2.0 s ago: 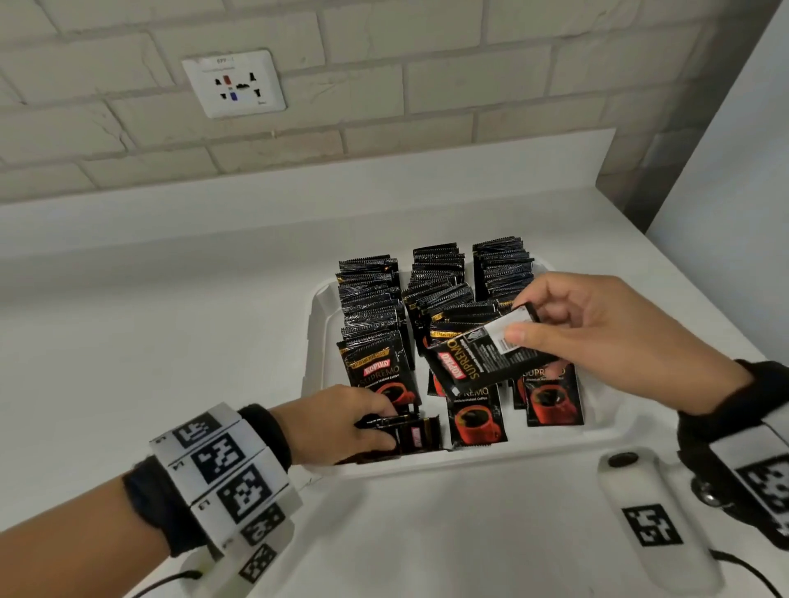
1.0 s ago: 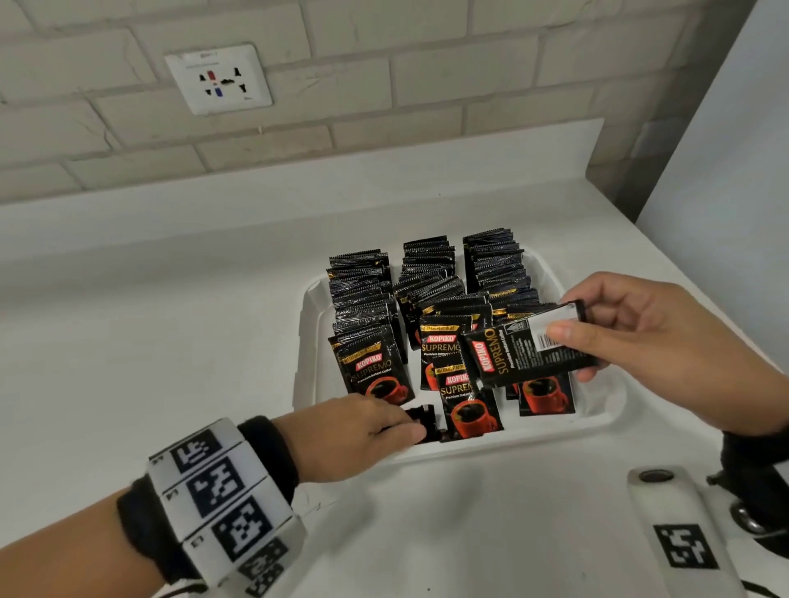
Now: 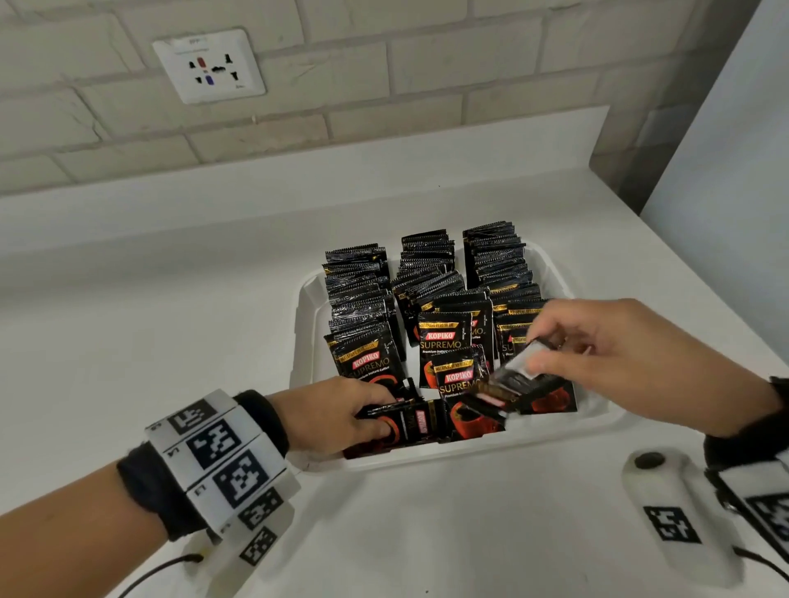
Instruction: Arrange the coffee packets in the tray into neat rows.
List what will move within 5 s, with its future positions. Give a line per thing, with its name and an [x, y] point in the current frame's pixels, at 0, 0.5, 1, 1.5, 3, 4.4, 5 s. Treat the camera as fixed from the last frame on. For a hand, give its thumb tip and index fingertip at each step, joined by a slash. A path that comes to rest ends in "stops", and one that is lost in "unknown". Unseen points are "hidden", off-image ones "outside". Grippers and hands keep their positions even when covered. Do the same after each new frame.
black Kopiko coffee packet: [515, 382] [452, 405] [512, 350] [570, 342] [586, 334] [453, 362] hidden
small stack of black coffee packets: [397, 427] [379, 438] [390, 400] [371, 355] [379, 289] [345, 295] [385, 292]
left hand: [396, 424]/[408, 416] [419, 403]/[409, 428] [393, 400]/[407, 398] [369, 344]/[358, 283] [382, 290]/[396, 254] [342, 310]/[355, 267] [437, 339]/[383, 241]
right hand: [520, 355]/[529, 360] [422, 371]/[435, 379] [516, 326]/[520, 298] [577, 341]/[599, 343] [580, 306]/[579, 302] [453, 365]/[435, 362] [423, 316]/[433, 307]

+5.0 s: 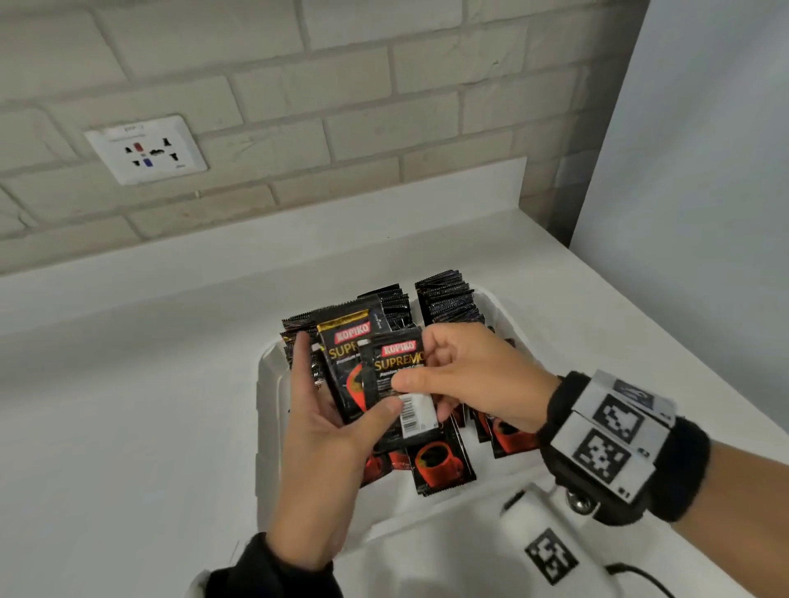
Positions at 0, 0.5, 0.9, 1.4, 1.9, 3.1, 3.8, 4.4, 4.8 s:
small stack of black coffee packets: [345, 364] [355, 382] [349, 381] [283, 384] [210, 416] [302, 414] [335, 415] hidden hidden
black Kopiko coffee packet: [402, 387] [445, 378] [384, 377] [359, 388] [342, 459] [358, 476] stops
black Kopiko coffee packet: hidden hidden hidden [283, 387] [215, 407] [445, 427] [415, 380] hidden hidden
black Kopiko coffee packet: hidden hidden hidden hidden hidden [302, 415] [354, 417] [416, 401] [437, 446]
black Kopiko coffee packet: hidden hidden hidden hidden hidden hidden [301, 406] [284, 412] [286, 418]
left hand: [402, 406]/[338, 313] [355, 377]/[375, 363] [393, 393]/[402, 354] [341, 429]/[332, 368] [205, 407]/[235, 389] [305, 404]/[327, 378] [357, 425]/[359, 393] [279, 382]/[312, 368] [250, 384]/[311, 367]
right hand: [386, 380]/[395, 367] [424, 363]/[417, 347] [386, 336]/[372, 370] [363, 371]/[350, 349] [341, 439]/[346, 416] [421, 407]/[418, 390] [395, 373]/[407, 354] [401, 368]/[393, 347] [407, 415]/[399, 399]

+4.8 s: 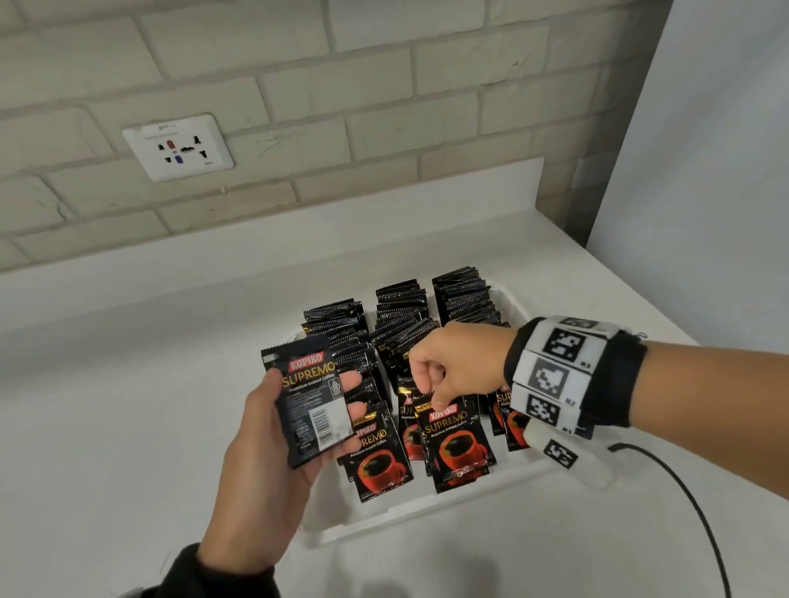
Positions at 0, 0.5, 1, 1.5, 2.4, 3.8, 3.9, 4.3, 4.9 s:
black Kopiko coffee packet: [309, 401] [359, 360] [469, 281] [528, 400] [599, 424] stops
row of black coffee packets: [349, 358] [349, 358] [349, 358] [349, 358] [349, 358] [406, 386] [405, 385] [404, 382] [406, 377]
left hand: [277, 367]/[335, 353] [391, 378]/[363, 329] [363, 405]/[346, 315] [323, 466]/[337, 451] [299, 439]/[275, 383] [377, 345]/[426, 349] [366, 339]/[423, 344] [366, 336]/[420, 331] [360, 317]/[415, 322]
right hand: [423, 404]/[416, 389] [379, 303]/[382, 327] [465, 263]/[460, 252] [507, 375]/[510, 358] [554, 417]/[544, 405] [423, 371]/[434, 349] [419, 363]/[437, 350] [404, 338]/[423, 345] [411, 313]/[408, 324]

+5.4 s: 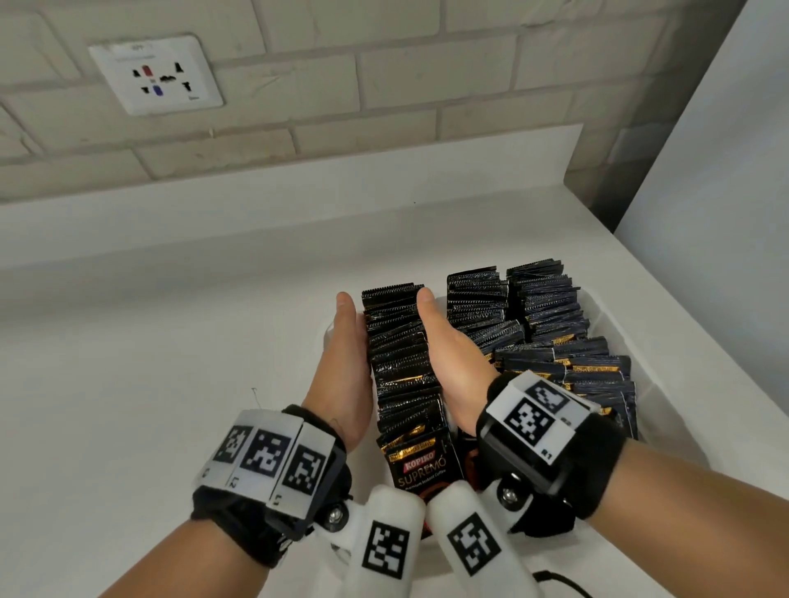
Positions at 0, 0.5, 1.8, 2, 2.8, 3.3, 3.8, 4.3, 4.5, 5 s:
row of black coffee packets: [402, 370] [401, 369] [402, 380] [407, 379] [385, 325] stops
row of black coffee packets: [493, 339] [493, 339] [493, 339] [493, 339] [505, 368] [500, 355] stops
left hand: [351, 291]/[405, 305] [350, 295]/[414, 308] [377, 381]/[434, 395] [402, 370]/[486, 399] [469, 281]/[445, 285] [475, 258]/[439, 279] [467, 278]/[437, 299] [465, 267]/[464, 293] [461, 277]/[453, 301] [463, 263]/[458, 283]
right hand: [412, 278]/[406, 292] [414, 276]/[410, 291] [453, 361]/[425, 366] [446, 374]/[407, 397] [552, 371]/[531, 307] [538, 379]/[518, 327] [502, 365]/[500, 335] [531, 308]/[520, 299] [519, 302]/[519, 300] [516, 277]/[498, 309]

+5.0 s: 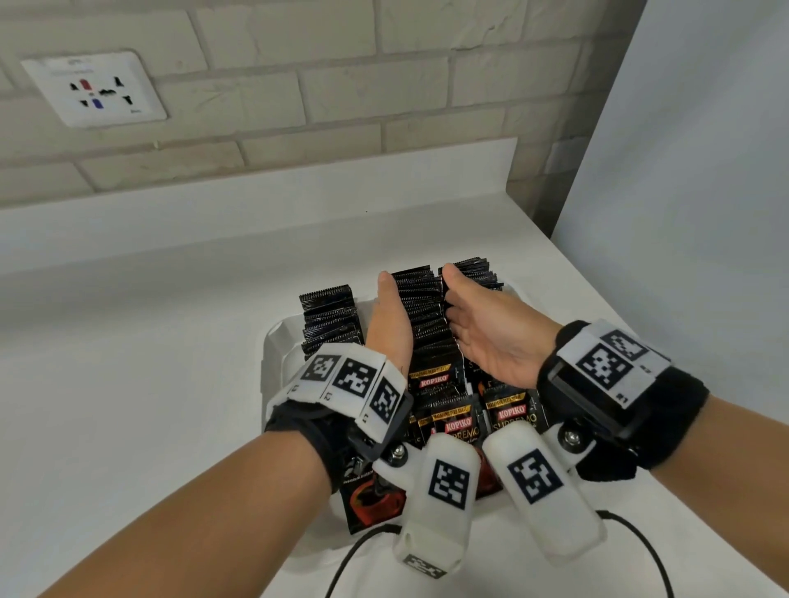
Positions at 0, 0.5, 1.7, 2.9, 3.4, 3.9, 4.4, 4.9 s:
black Kopiko coffee packet: [461, 429] [461, 429] [461, 429] [459, 449] [452, 436] [452, 417] [450, 421] [445, 402]
row of black coffee packets: [432, 349] [427, 344] [422, 352] [422, 368] [424, 359] [423, 355] stops
left hand: [394, 264]/[401, 285] [383, 265]/[416, 294] [379, 275]/[421, 299] [382, 396]/[402, 380] [390, 389]/[410, 385] [394, 376]/[406, 372] [434, 397]/[414, 363] [427, 391]/[399, 328]
right hand: [438, 275]/[426, 305] [423, 237]/[420, 272] [443, 273]/[413, 309] [462, 471]/[437, 490] [451, 472]/[423, 482] [443, 450]/[410, 449] [434, 446]/[401, 438] [434, 452]/[407, 435]

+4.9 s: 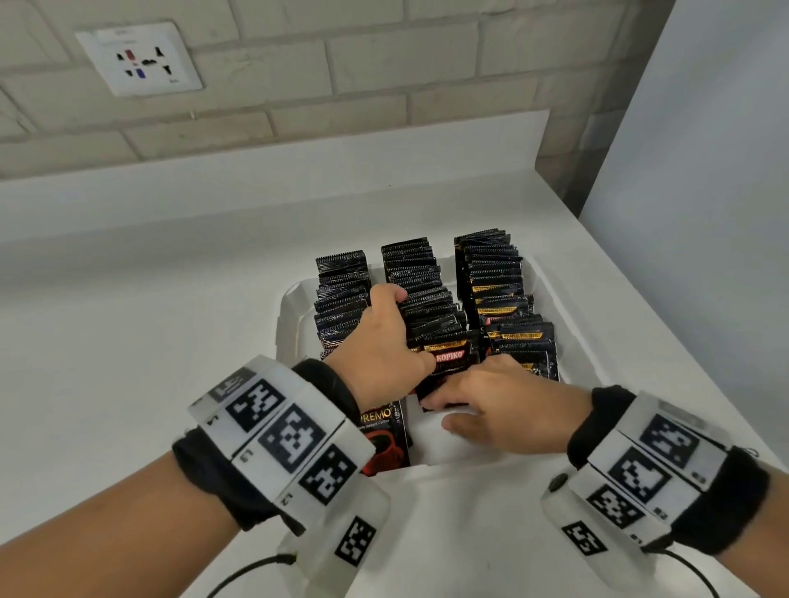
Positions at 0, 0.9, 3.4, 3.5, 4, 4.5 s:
row of black coffee packets: [344, 316] [344, 316] [344, 316] [320, 336] [328, 328] [332, 321]
left hand: [430, 352]/[407, 292] [444, 354]/[394, 268] [306, 283]/[341, 290] [309, 269]/[350, 294] [309, 259]/[351, 288] [308, 250]/[368, 271]
right hand: [432, 409]/[409, 394] [459, 282]/[435, 277] [334, 365]/[330, 379] [333, 358]/[328, 374] [343, 344]/[330, 364] [340, 338]/[334, 352]

